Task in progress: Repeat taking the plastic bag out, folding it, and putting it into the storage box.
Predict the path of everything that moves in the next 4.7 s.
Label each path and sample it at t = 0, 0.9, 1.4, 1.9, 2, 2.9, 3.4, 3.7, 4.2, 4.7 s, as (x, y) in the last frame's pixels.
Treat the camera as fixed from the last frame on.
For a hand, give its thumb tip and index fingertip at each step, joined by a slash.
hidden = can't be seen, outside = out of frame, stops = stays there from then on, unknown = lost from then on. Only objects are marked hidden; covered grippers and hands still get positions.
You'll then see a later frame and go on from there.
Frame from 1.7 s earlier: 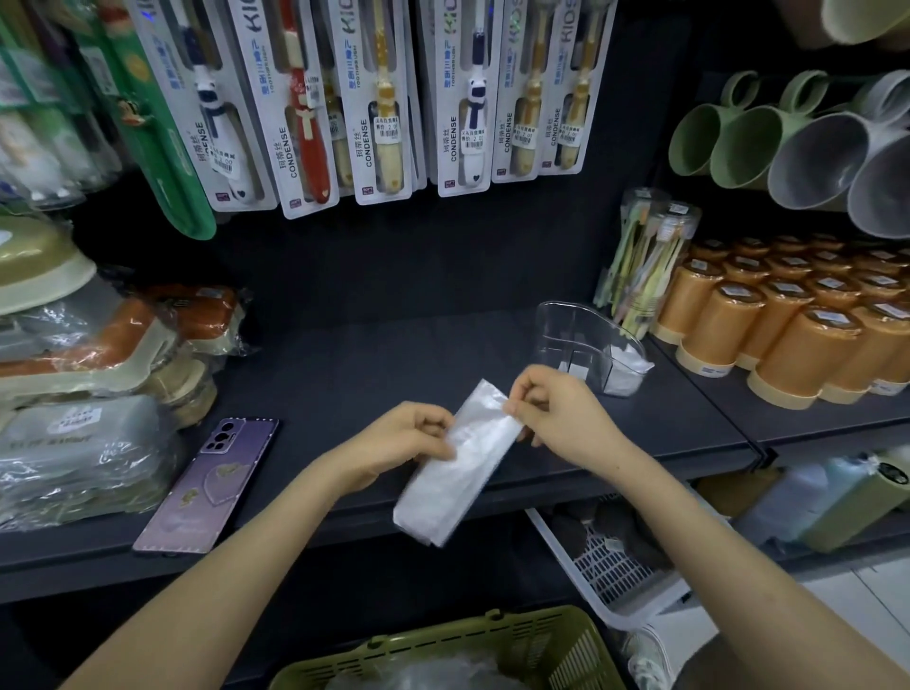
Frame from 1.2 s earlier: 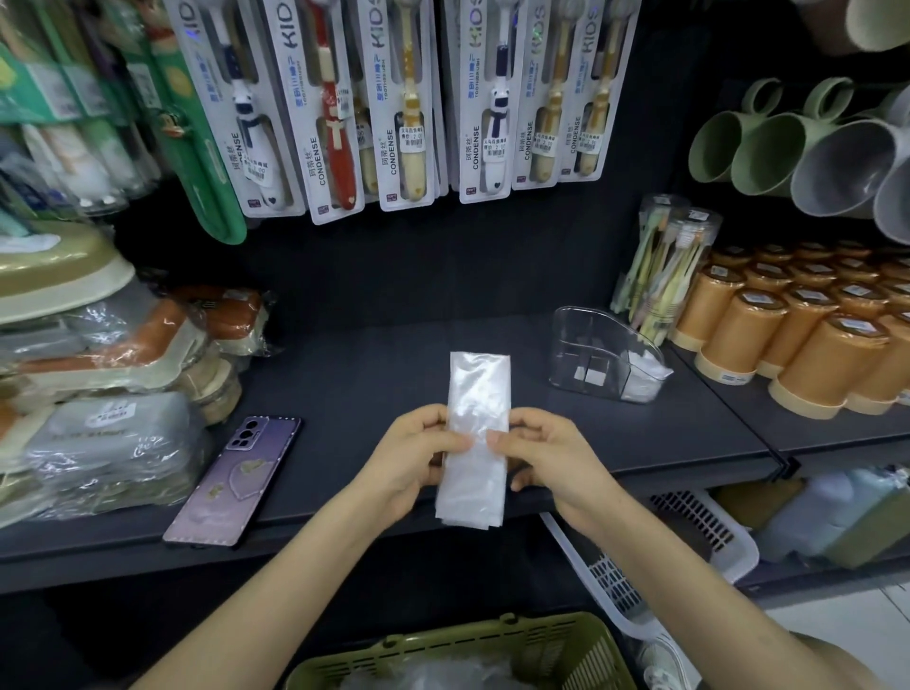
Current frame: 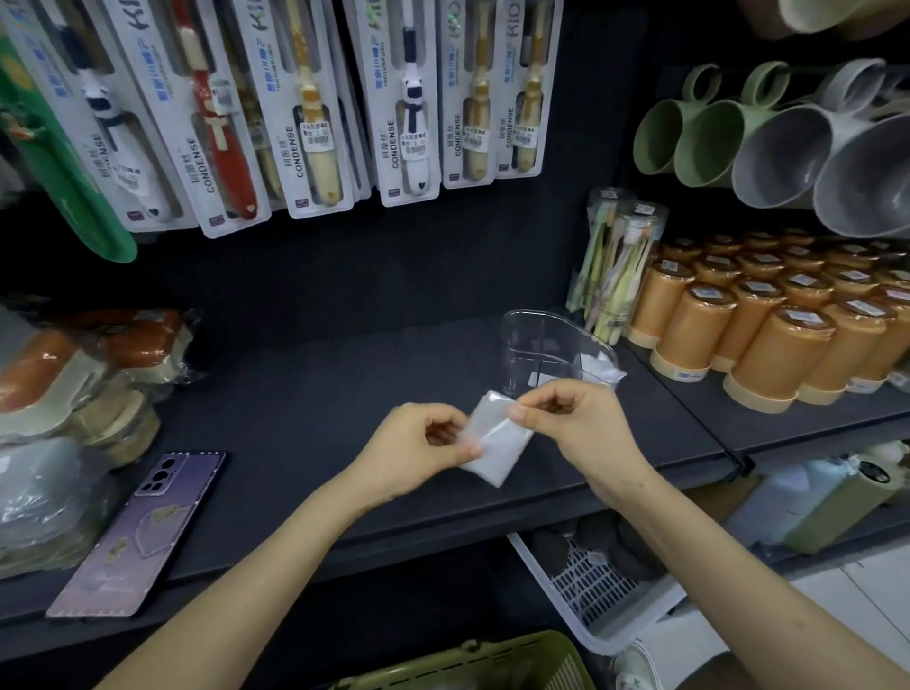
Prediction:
translucent plastic bag: (495, 438) (609, 358) (596, 373) (582, 387) (581, 388) (587, 398) (587, 389) (591, 377) stops
clear plastic storage box: (555, 356) (555, 356) (556, 361) (545, 375) (545, 375) (545, 378) (546, 375) (552, 368) stops
left hand: (482, 449)/(482, 440) (539, 349)/(491, 313) (535, 384)/(512, 323) (529, 410)/(507, 338) (530, 414)/(506, 339) (523, 409)/(509, 335) (524, 394)/(507, 330) (530, 383)/(503, 325) (495, 389)/(465, 353) (335, 534)/(332, 492)
right hand: (507, 411)/(514, 410) (620, 356)/(627, 362) (605, 369)/(620, 379) (602, 379)/(587, 374) (591, 382)/(587, 380) (569, 408)/(570, 371) (583, 398)/(583, 381) (602, 381)/(606, 368) (576, 502)/(575, 505) outside

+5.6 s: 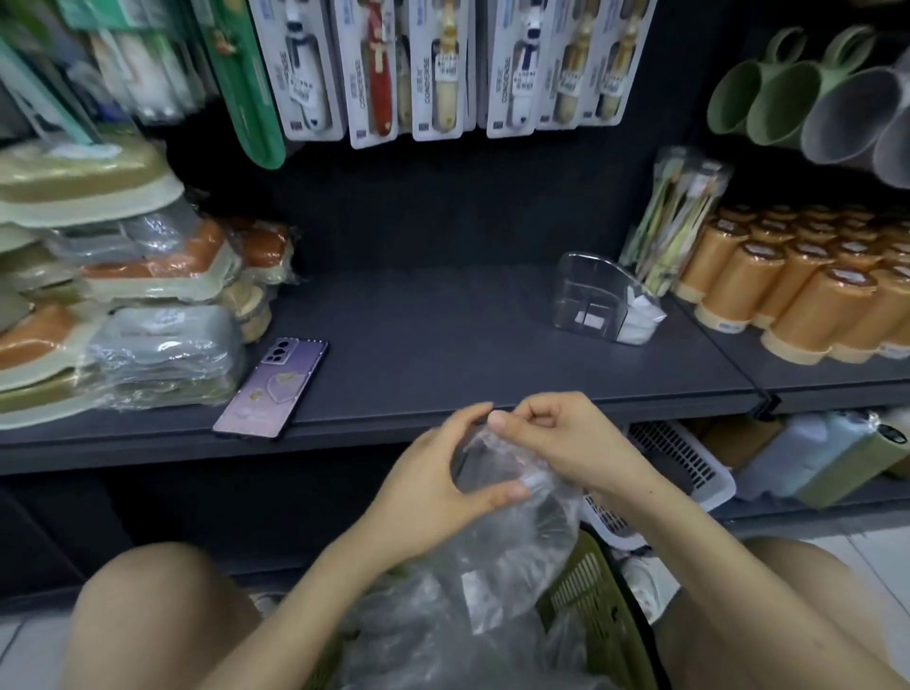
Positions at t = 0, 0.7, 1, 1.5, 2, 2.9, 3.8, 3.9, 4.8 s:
translucent plastic bag: (509, 529) (499, 485) (494, 443) (457, 459) (454, 460) (444, 430) (461, 424) (455, 407) (397, 361)
left hand: (533, 490)/(505, 409) (535, 434)/(496, 313) (492, 393)/(470, 335) (384, 355)/(388, 352) (344, 303)/(350, 275) (426, 314)/(425, 317) (477, 314)/(476, 322) (463, 295)/(463, 312) (337, 274)/(340, 279)
right hand: (485, 413)/(503, 444) (498, 346)/(522, 358) (530, 305)/(521, 324) (513, 389)/(518, 413) (527, 352)/(521, 375) (486, 414)/(500, 384) (467, 307)/(458, 301) (473, 283)/(464, 276) (476, 346)/(479, 348)

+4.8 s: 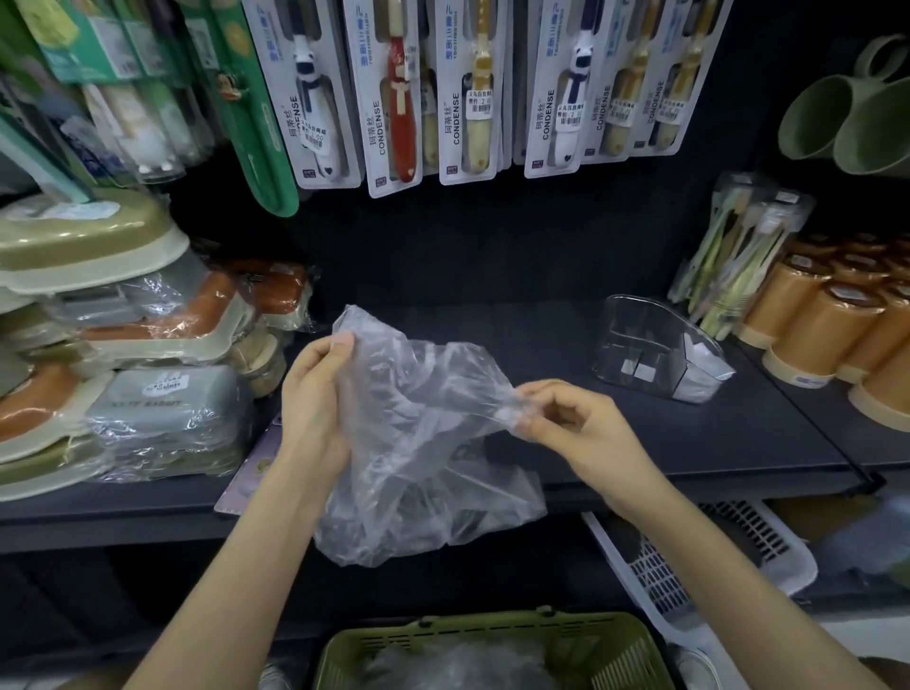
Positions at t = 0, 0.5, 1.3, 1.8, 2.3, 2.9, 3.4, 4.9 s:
translucent plastic bag: (419, 441) (406, 444) (433, 439) (452, 421) (451, 405) (462, 395) (462, 389) (461, 409)
left hand: (353, 335)/(356, 342) (305, 346)/(305, 348) (329, 350)/(342, 362) (361, 360)/(351, 401) (381, 423)/(386, 420) (367, 382)/(383, 406) (373, 402)/(379, 404) (365, 444)/(356, 434)
right hand: (512, 423)/(516, 429) (587, 429)/(580, 416) (620, 347)/(632, 343) (524, 463)/(525, 455) (544, 438)/(560, 445) (562, 422)/(581, 423) (583, 421)/(603, 417) (380, 367)/(373, 349)

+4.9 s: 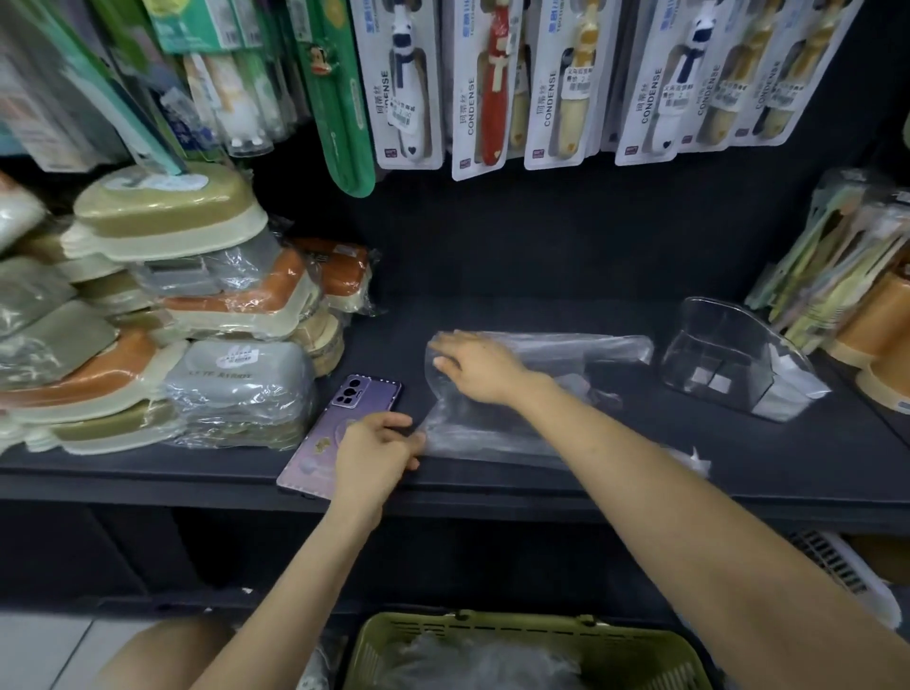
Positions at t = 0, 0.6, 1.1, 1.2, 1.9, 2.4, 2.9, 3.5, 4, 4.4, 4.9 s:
translucent plastic bag: (519, 405) (490, 409) (524, 404) (525, 403) (527, 404) (529, 406) (523, 402) (510, 400) (518, 430) (527, 431) (516, 412)
left hand: (421, 432)/(412, 421) (421, 414)/(393, 418) (473, 444)/(456, 394) (474, 450)/(457, 395) (482, 463)/(467, 399) (495, 474)/(468, 398) (501, 429)/(476, 382) (472, 378)/(458, 350) (465, 357)/(455, 327) (475, 361)/(451, 336) (489, 441)/(484, 392)
right hand: (438, 355)/(431, 337) (457, 355)/(447, 333) (632, 430)/(639, 425) (657, 442)/(674, 443) (686, 446)/(684, 439) (704, 439)/(691, 424) (579, 480)/(551, 435) (504, 349)/(514, 320) (526, 343)/(524, 320) (563, 358)/(570, 335) (557, 440)/(526, 397)

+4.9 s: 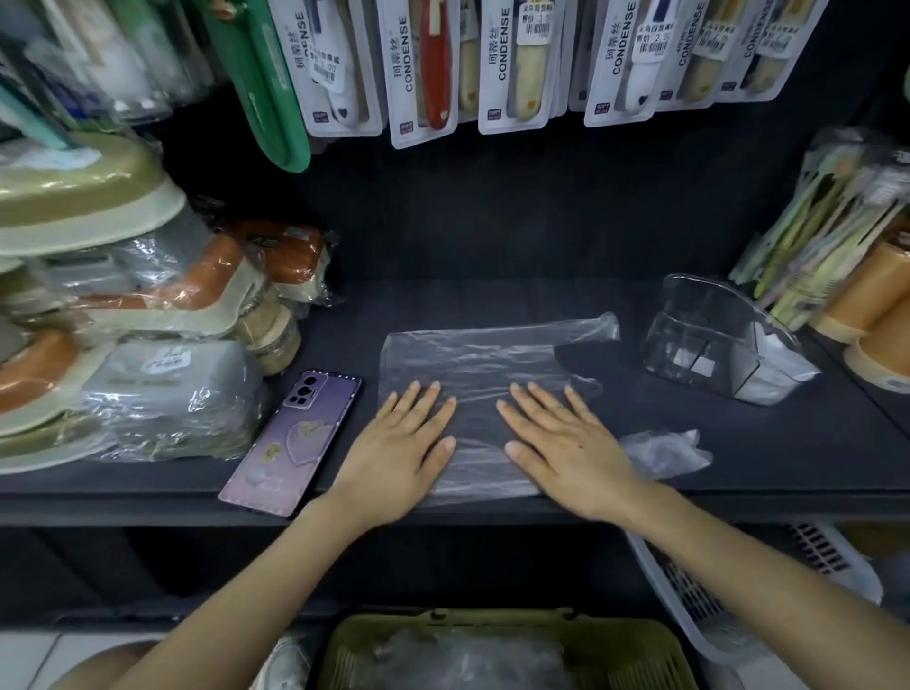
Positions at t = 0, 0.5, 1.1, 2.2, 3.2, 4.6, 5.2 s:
translucent plastic bag: (483, 408) (494, 446) (482, 432) (498, 430) (485, 419) (498, 408) (502, 407)
left hand: (450, 445)/(452, 385) (425, 454)/(433, 447) (391, 409)/(390, 405) (458, 426)/(426, 380) (455, 427)/(420, 377) (409, 398)/(411, 415) (457, 405)/(447, 376)
right hand: (525, 442)/(496, 389) (523, 518)/(520, 513) (494, 405)/(498, 408) (495, 397)/(490, 388) (471, 458)/(465, 412) (541, 394)/(547, 414) (553, 396)/(560, 415)

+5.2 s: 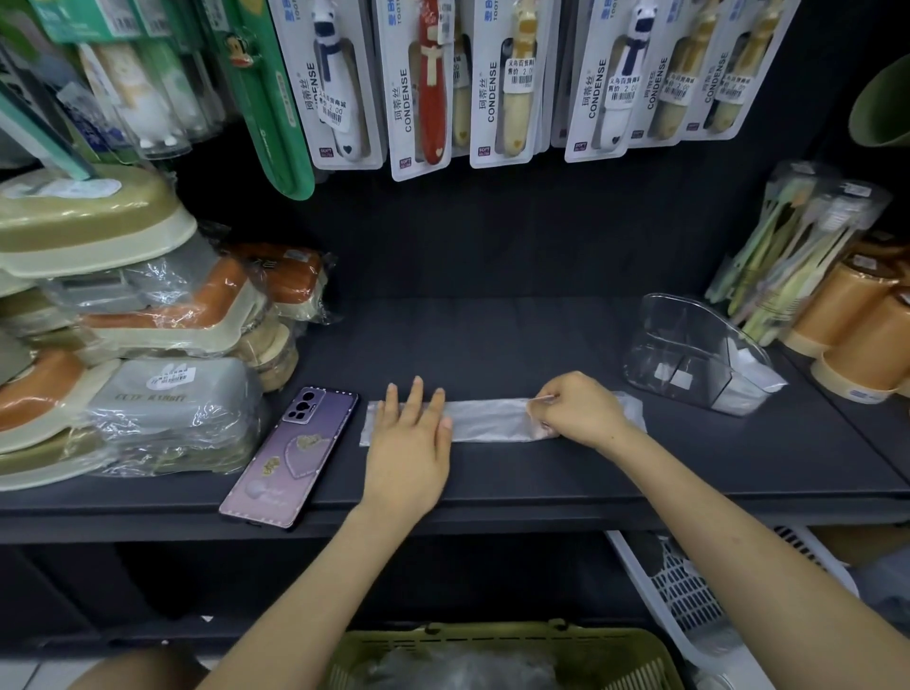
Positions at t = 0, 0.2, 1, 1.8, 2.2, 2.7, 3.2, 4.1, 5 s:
translucent plastic bag: (493, 420) (492, 420) (503, 419) (506, 430) (514, 446) (498, 419) (473, 406) (488, 440) (512, 446)
left hand: (451, 417)/(441, 390) (449, 420)/(439, 384) (455, 426)/(445, 384) (466, 430)/(454, 383) (492, 447)/(487, 431) (518, 430)/(524, 437) (482, 405)/(493, 403) (440, 385)/(417, 361) (499, 433)/(500, 397)
right hand: (542, 409)/(549, 426) (535, 407)/(547, 422) (576, 417)/(571, 387) (567, 433)/(586, 432) (579, 466)/(592, 470) (587, 368)/(557, 389) (501, 411)/(502, 422) (531, 457)/(533, 462) (554, 473)/(546, 450)

